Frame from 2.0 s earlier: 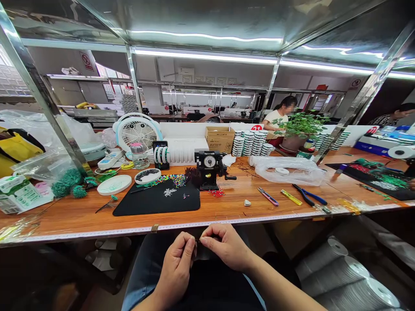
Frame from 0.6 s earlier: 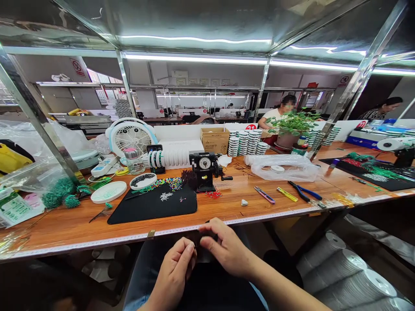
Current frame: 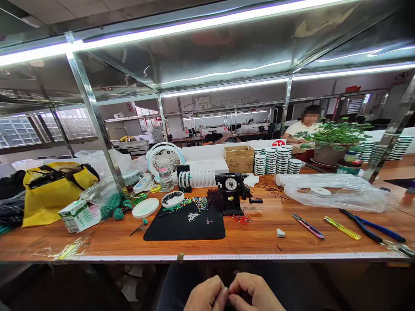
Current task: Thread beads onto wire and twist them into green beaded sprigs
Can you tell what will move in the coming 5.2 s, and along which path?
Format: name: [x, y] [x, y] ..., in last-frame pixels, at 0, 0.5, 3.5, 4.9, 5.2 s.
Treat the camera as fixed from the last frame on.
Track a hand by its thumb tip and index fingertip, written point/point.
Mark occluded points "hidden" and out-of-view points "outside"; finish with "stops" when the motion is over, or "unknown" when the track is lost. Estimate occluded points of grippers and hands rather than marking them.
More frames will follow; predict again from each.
blue-handled pliers: [368, 226] [368, 226] hidden [247, 253] [244, 252]
thin black wire with green tips: hidden hidden [233, 227] [222, 234] [221, 235]
left hand: [227, 288]/[222, 307] [170, 214]/[169, 212] [232, 217]/[232, 222] [222, 225]/[223, 226] [221, 224]/[222, 228]

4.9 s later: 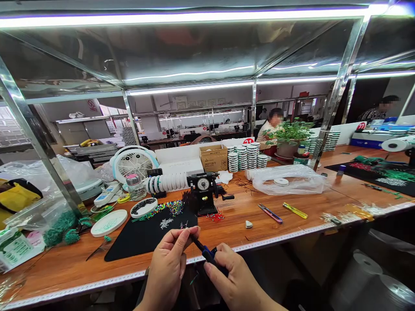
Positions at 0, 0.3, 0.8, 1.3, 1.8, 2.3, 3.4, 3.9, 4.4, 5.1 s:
blue-handled pliers: [209, 256] [207, 255] [213, 264] [215, 266] [212, 262] [213, 262] [205, 277] [215, 273] [284, 213] [307, 199]
pink and blue utility knife: [270, 213] [270, 213] [270, 213] [270, 213] [270, 213] [270, 213] [270, 213] [270, 213] [270, 213] [268, 205]
thin black wire with green tips: [189, 240] [189, 241] [186, 250] [186, 255] [185, 255] [183, 257] [178, 266] [190, 254] [214, 229] [237, 206]
left hand: [189, 231]/[191, 232] [188, 230]/[190, 233] [186, 241]/[185, 250] [189, 249]/[185, 262] [187, 246]/[183, 264] [184, 250]/[182, 267] [177, 261]/[176, 271] [194, 263]/[187, 257] unknown
right hand: [208, 265]/[221, 279] [208, 266]/[218, 279] [217, 279]/[230, 289] [219, 280]/[226, 290] [216, 279]/[220, 286] [214, 276]/[219, 289] [206, 290]/[222, 306] [219, 289]/[231, 301] [285, 220]/[286, 226] [269, 206]/[268, 208]

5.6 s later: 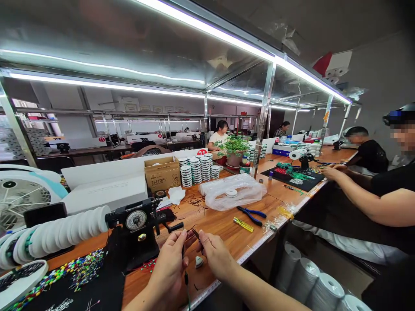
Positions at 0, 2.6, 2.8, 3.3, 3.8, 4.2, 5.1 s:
pink and blue utility knife: [200, 239] [224, 232] stops
yellow utility knife: [243, 225] [212, 229] [204, 233] [199, 234] stops
right hand: [201, 229]/[197, 252] [210, 212]/[202, 233] [205, 217]/[198, 237] [200, 222]/[192, 240] [199, 221]/[191, 242] stops

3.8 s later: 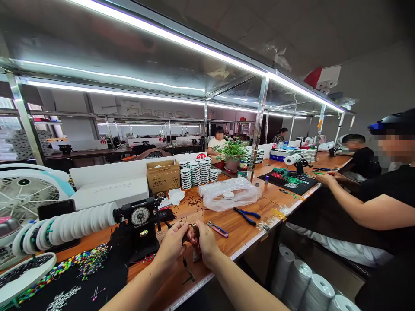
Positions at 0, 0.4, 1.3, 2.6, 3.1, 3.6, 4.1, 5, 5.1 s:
yellow utility knife: [196, 231] [197, 231] [196, 232] [235, 229] stops
thin black wire with green tips: [184, 252] [183, 253] [184, 254] [156, 274] outside outside outside outside outside
left hand: [192, 223]/[191, 233] [191, 223]/[191, 233] [191, 224]/[190, 233] [150, 264]/[152, 266] outside outside outside outside outside
right hand: [197, 219]/[189, 237] [198, 221]/[189, 238] [198, 221]/[191, 239] [163, 278]/[168, 285] outside outside outside outside outside

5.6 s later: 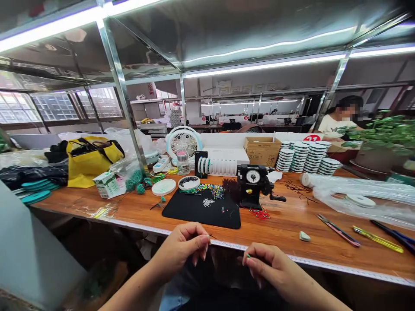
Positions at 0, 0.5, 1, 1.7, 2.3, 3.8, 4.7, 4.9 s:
thin black wire with green tips: [246, 256] [235, 250] [247, 233] [259, 241] [267, 233] [269, 241] [273, 238] [274, 236]
left hand: [212, 237]/[206, 246] [239, 263]/[239, 256] [235, 241]/[235, 250] [250, 256]/[247, 264] [241, 260]/[241, 268] [274, 251]/[266, 255] [277, 272]/[263, 270] [279, 275]/[269, 269]
right hand: [245, 258]/[246, 269] [235, 247]/[227, 236] [266, 225]/[264, 243] [263, 222]/[277, 241] [273, 216]/[281, 233] [268, 221]/[278, 240] [274, 218]/[283, 235] [274, 218]/[283, 235]

